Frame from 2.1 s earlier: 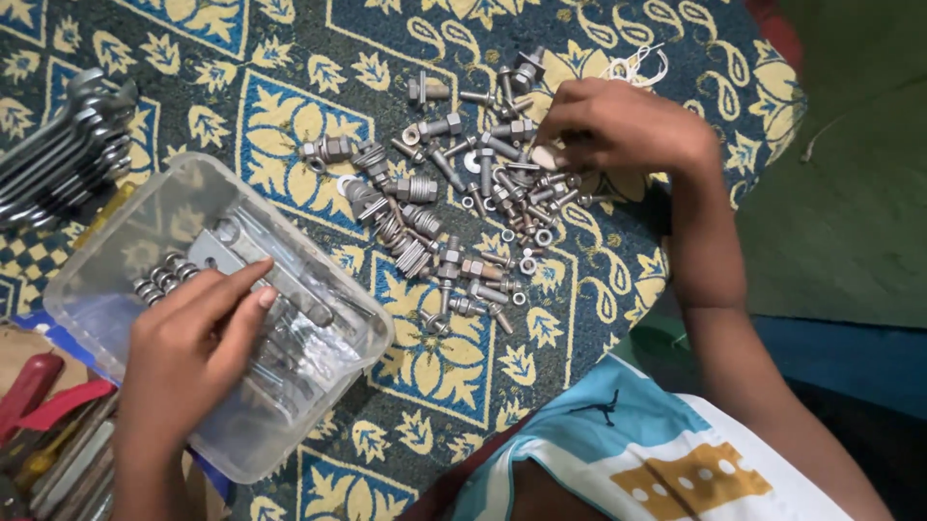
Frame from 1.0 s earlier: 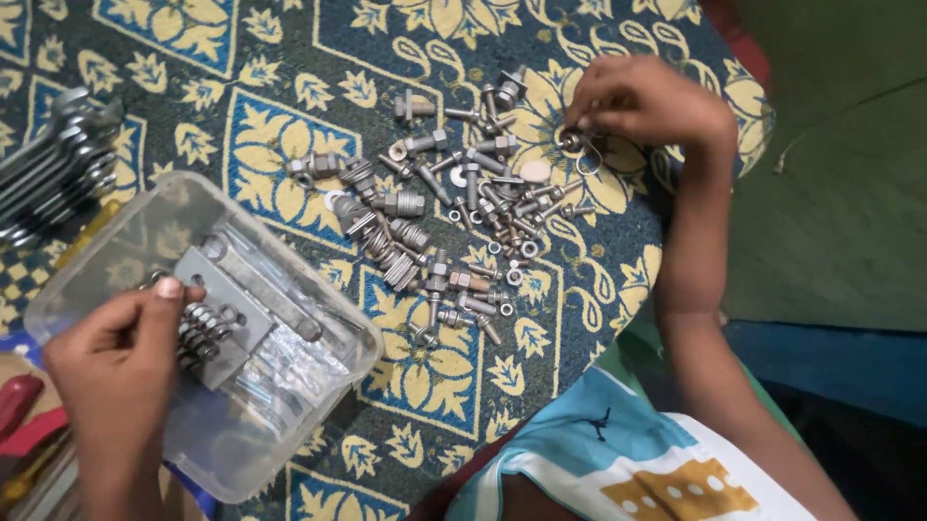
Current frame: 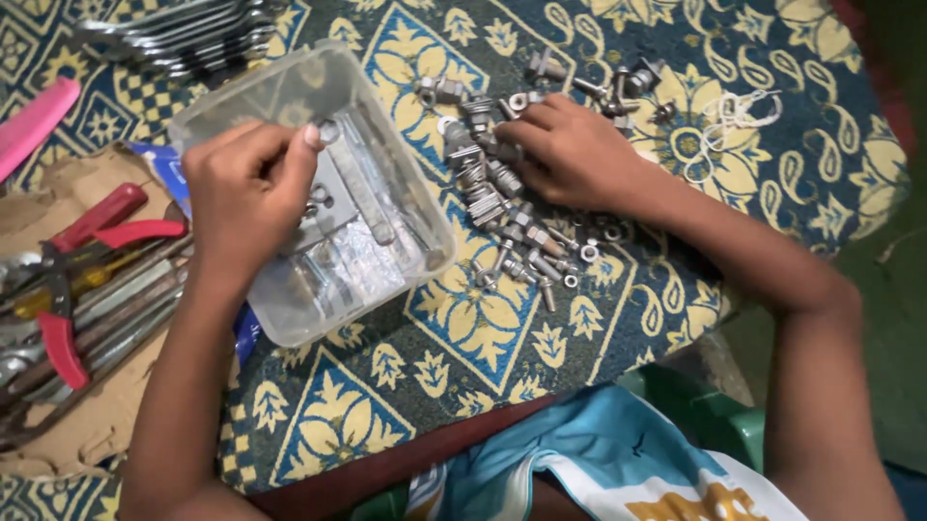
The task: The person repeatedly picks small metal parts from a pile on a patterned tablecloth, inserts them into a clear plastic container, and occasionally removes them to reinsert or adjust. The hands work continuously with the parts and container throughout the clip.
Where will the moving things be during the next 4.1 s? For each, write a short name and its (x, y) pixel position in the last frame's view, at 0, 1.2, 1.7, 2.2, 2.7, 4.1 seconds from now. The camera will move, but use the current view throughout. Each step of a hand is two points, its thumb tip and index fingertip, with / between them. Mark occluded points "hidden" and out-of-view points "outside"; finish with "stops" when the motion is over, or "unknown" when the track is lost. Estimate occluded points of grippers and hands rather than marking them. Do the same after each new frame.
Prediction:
thick bolt with stacked nuts: (505, 151) (266, 106) (270, 131) (271, 136) (263, 143) (266, 151)
left hand: (307, 133)/(300, 153) (264, 126)/(259, 99) (107, 78)/(121, 62) (99, 74)/(139, 74) (105, 71)/(149, 79) (203, 100)/(224, 121)
right hand: (523, 167)/(503, 131) (280, 146)/(221, 83) (284, 169)/(246, 125) (288, 173)/(280, 126) (295, 167)/(276, 151) (493, 111)/(469, 82)

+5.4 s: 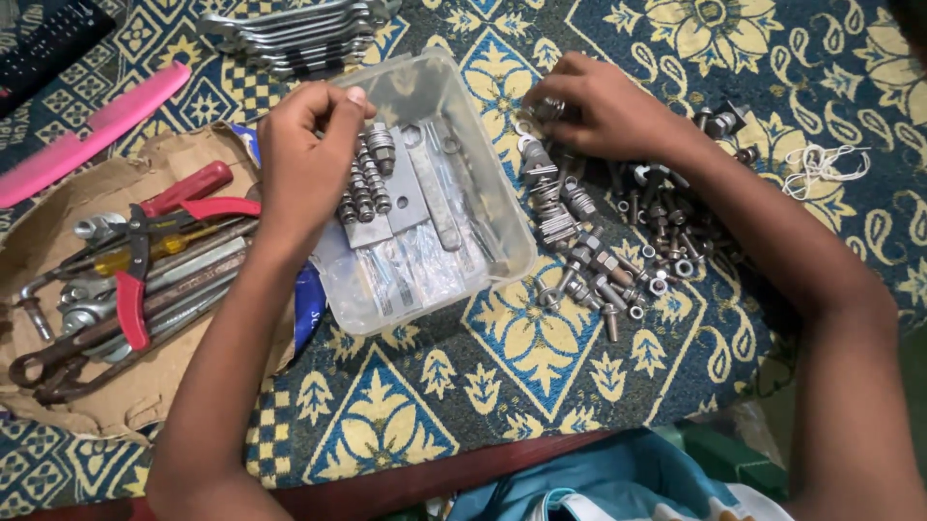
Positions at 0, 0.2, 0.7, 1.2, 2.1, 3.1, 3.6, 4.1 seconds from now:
thick bolt with hex nuts: (545, 110) (554, 77) (452, 150) (387, 191) (370, 205) (388, 187) stops
right hand: (551, 124)/(527, 97) (553, 89)/(541, 52) (478, 179)/(445, 108) (405, 215)/(385, 184) (391, 227)/(383, 184) (562, 251)/(517, 142) (556, 259)/(509, 150) (561, 249)/(511, 172)

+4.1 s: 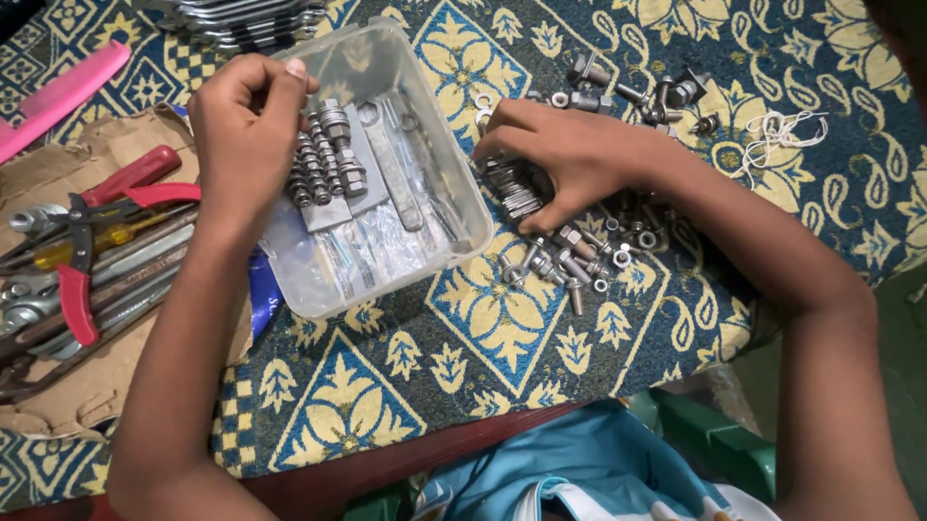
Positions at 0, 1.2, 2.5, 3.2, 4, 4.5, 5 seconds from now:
stack of washers and square plates: (511, 185) (517, 146) (492, 291) (468, 283) (453, 296) (453, 297) (458, 355)
long dark metal rod: hidden hidden hidden hidden (461, 274) (451, 285) (590, 184)
left hand: (295, 65)/(307, 91) (412, 167)/(401, 156) (401, 249)/(369, 216) (490, 304)/(468, 234) (469, 296)/(472, 247) (470, 294)/(482, 243) (469, 294)/(477, 258)
right hand: (532, 229)/(477, 149) (543, 201)/(556, 79) (503, 277)/(490, 246) (476, 252)/(469, 234) (472, 295)/(443, 264) (476, 279)/(450, 253) (648, 171)/(642, 143)

